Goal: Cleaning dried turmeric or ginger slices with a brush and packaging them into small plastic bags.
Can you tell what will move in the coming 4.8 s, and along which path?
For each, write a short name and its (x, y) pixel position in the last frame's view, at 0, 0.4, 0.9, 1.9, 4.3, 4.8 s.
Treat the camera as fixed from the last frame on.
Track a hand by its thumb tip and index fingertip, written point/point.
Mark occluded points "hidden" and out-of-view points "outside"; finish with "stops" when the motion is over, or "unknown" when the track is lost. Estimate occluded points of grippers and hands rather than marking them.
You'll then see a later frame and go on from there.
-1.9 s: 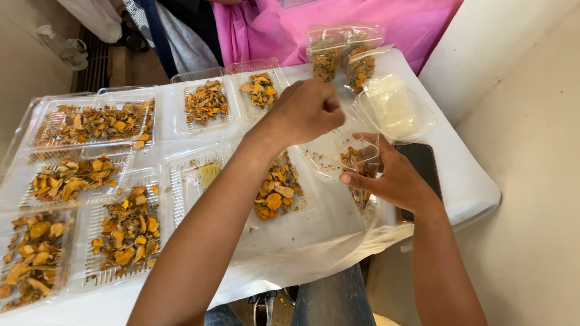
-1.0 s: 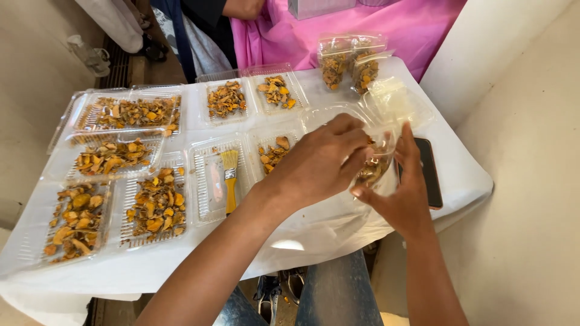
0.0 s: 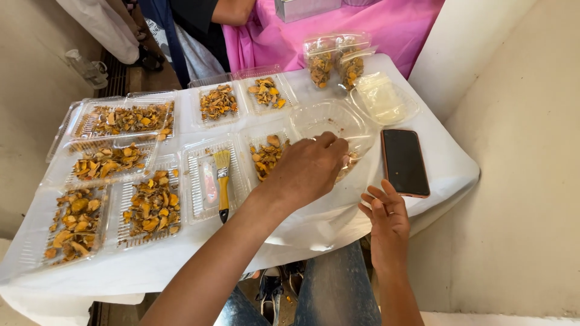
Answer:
clear zip bag of turmeric slices: (349, 160) (343, 172) (342, 203) (343, 237) (330, 69) (329, 69)
left hand: (342, 158)/(337, 157) (333, 158)/(348, 145) (343, 178)/(343, 175) (326, 192)/(331, 197) unknown
right hand: (378, 201)/(381, 185) (367, 171)/(384, 140) (364, 170)/(360, 171) (382, 191)/(362, 207) (350, 41)/(347, 40) (349, 44)/(360, 20)

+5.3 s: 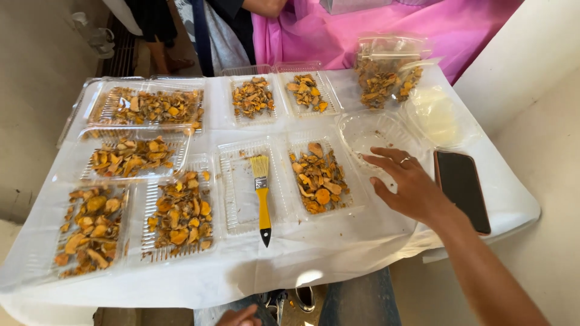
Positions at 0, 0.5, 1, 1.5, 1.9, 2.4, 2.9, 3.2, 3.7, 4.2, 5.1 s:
yellow-handled paintbrush: (263, 199) (263, 199) (270, 201) (254, 217) (250, 217) (296, 218) (312, 203) (290, 194) (288, 185) (284, 200) (287, 213)
narrow oblong turmeric slice: hidden hidden hidden (331, 184) (332, 181) (336, 169) (339, 164) (340, 168) (334, 153) (383, 135) (362, 143)
left hand: (251, 323)/(256, 303) (292, 242)/(277, 207) (266, 243)/(280, 217) (259, 229)/(258, 211) (250, 236)/(255, 215) (302, 227)/(302, 218) (314, 217)/(313, 204) (279, 207)/(280, 195) (271, 195)/(276, 188) (281, 206)/(285, 200) (286, 230)/(280, 219)
right hand: (375, 181)/(364, 158) (324, 196)/(317, 172) (332, 194)/(319, 176) (335, 194)/(330, 192) (336, 184)/(334, 180) (346, 168)/(347, 168) (344, 169)/(347, 166) (348, 169)/(347, 165) (346, 155)/(338, 146) (390, 140)/(389, 135) (331, 184)/(332, 184)

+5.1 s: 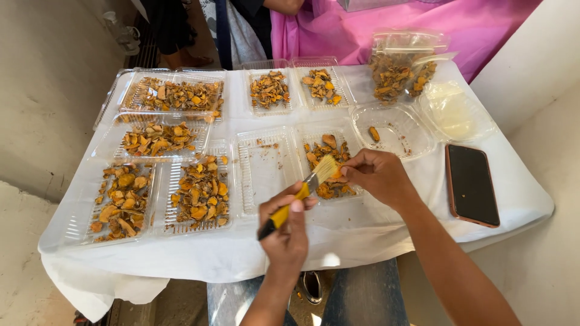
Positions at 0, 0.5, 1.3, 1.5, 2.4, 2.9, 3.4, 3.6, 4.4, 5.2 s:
yellow-handled paintbrush: (301, 193) (314, 198) (296, 194) (295, 194) (318, 192) (310, 192) (325, 191) (305, 197) (286, 201) (327, 192)
round orange turmeric slice: (338, 171) (342, 162) (399, 141) (384, 150) stops
small yellow turmeric slice: hidden hidden hidden hidden (345, 159) (343, 156) (344, 158) (375, 140) (388, 137) (388, 137)
small brown turmeric slice: hidden hidden hidden hidden hidden hidden hidden hidden (328, 165) (346, 158)
left hand: (299, 208)/(294, 198) (315, 209)/(312, 201) (297, 205)/(297, 200) (297, 205)/(297, 198) (318, 204)/(321, 193) (310, 195)/(313, 188) (326, 199)/(327, 194) (307, 203)/(308, 197) (283, 214)/(282, 198) (328, 207)/(332, 191)
right hand: (343, 172)/(344, 172) (349, 165)/(350, 166) (403, 137)/(412, 136) (370, 152)/(370, 143) (344, 159)/(342, 161) (351, 155)/(348, 156) (347, 160)/(345, 160) (381, 139)/(384, 139) (336, 169)/(325, 169) (342, 162)/(343, 144)

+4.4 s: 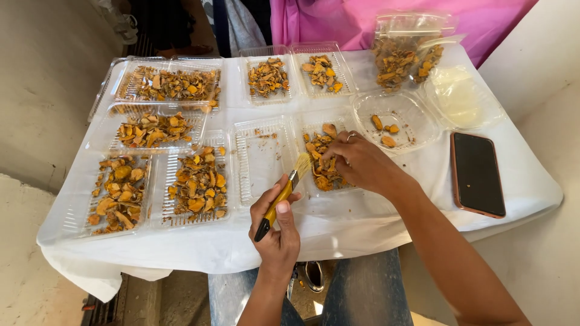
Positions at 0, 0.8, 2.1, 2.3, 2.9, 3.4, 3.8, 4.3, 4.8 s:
yellow-handled paintbrush: (285, 193) (326, 184) (298, 196) (294, 203) (290, 201) (315, 165) (324, 162) (315, 168) (329, 169)
small brown turmeric slice: (328, 155) (347, 148) (391, 130) (398, 127) stops
large oval turmeric slice: (329, 129) (329, 129) (329, 129) (326, 128) (326, 129) (354, 128) (351, 127) (346, 135) (344, 135)
left hand: (281, 206)/(280, 190) (328, 199)/(331, 183) (295, 205)/(298, 197) (294, 215)/(294, 203) (289, 213)/(290, 203) (302, 176)/(310, 167) (319, 172)/(324, 167) (313, 175)/(317, 166) (332, 178)/(335, 172)
right hand: (336, 159)/(325, 160) (343, 152)/(344, 133) (347, 122)/(344, 120) (328, 124)/(337, 130) (334, 133)/(335, 129) (357, 144)/(356, 124) (354, 137)/(353, 123) (355, 140)/(353, 131) (350, 144)/(348, 135)

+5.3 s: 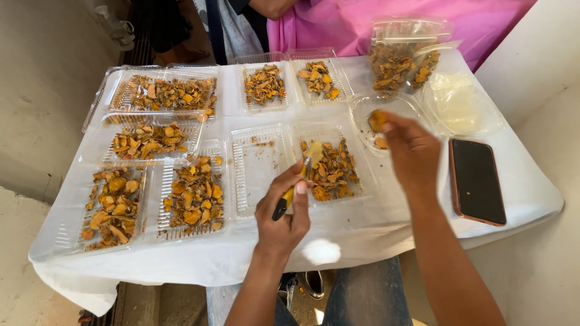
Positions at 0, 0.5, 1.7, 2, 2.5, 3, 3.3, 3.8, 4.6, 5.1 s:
yellow-handled paintbrush: (298, 179) (269, 135) (294, 159) (296, 158) (275, 157) (299, 158) (303, 162) (287, 165) (290, 175) (302, 172)
large oval turmeric slice: (377, 120) (390, 131) stops
angular orange turmeric slice: hidden hidden (345, 152) (341, 153) (344, 150) (349, 162) (348, 166) (389, 139) stops
small dried turmeric slice: hidden hidden hidden hidden hidden hidden hidden hidden (337, 160) (336, 148)
left hand: (299, 187)/(303, 177) (274, 115)/(270, 105) (295, 171)/(284, 154) (292, 167)/(286, 154) (269, 157)/(262, 153) (295, 155)/(295, 148) (306, 158)/(299, 155) (298, 165)/(284, 160) (295, 176)/(289, 169) (309, 178)/(296, 171)
right hand: (384, 126)/(383, 114) (329, 165)/(323, 159) (351, 152)/(351, 155) (346, 155)/(344, 156) (352, 161)/(353, 151) (351, 161)/(359, 152) (350, 163)/(360, 154) (405, 131)/(403, 122) (340, 163)/(337, 163) (341, 152)/(341, 154)

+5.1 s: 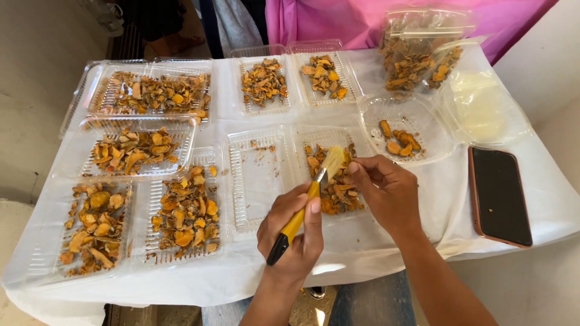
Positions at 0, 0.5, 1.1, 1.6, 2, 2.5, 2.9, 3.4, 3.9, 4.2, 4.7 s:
yellow-handled paintbrush: (309, 199) (331, 198) (302, 187) (292, 192) (301, 199) (306, 204) (306, 204) (315, 202) (298, 202) (301, 208) (312, 197)
small dried turmeric slice: (347, 167) (353, 164) (361, 156) (400, 131) (399, 133) stops
thin orange turmeric slice: hidden hidden hidden hidden hidden (347, 188) (347, 171) (351, 162) (364, 157) (352, 170) (352, 170)
left hand: (317, 206)/(302, 198) (341, 209)/(331, 201) (299, 194)/(295, 188) (297, 199)/(287, 192) (311, 207)/(295, 200) (315, 212)/(301, 205) (313, 216)/(299, 208) (317, 209)/(311, 200) (302, 206)/(295, 197) (305, 216)/(294, 208) (319, 196)/(317, 190)
right hand: (352, 168)/(351, 168) (350, 169)/(347, 167) (355, 167)/(346, 164) (405, 131)/(402, 134) (358, 175)/(363, 166) (350, 193)/(351, 193) (348, 182)/(350, 183) (355, 177)/(354, 177) (364, 171)/(369, 170) (356, 177)/(361, 171) (359, 183)/(370, 175)

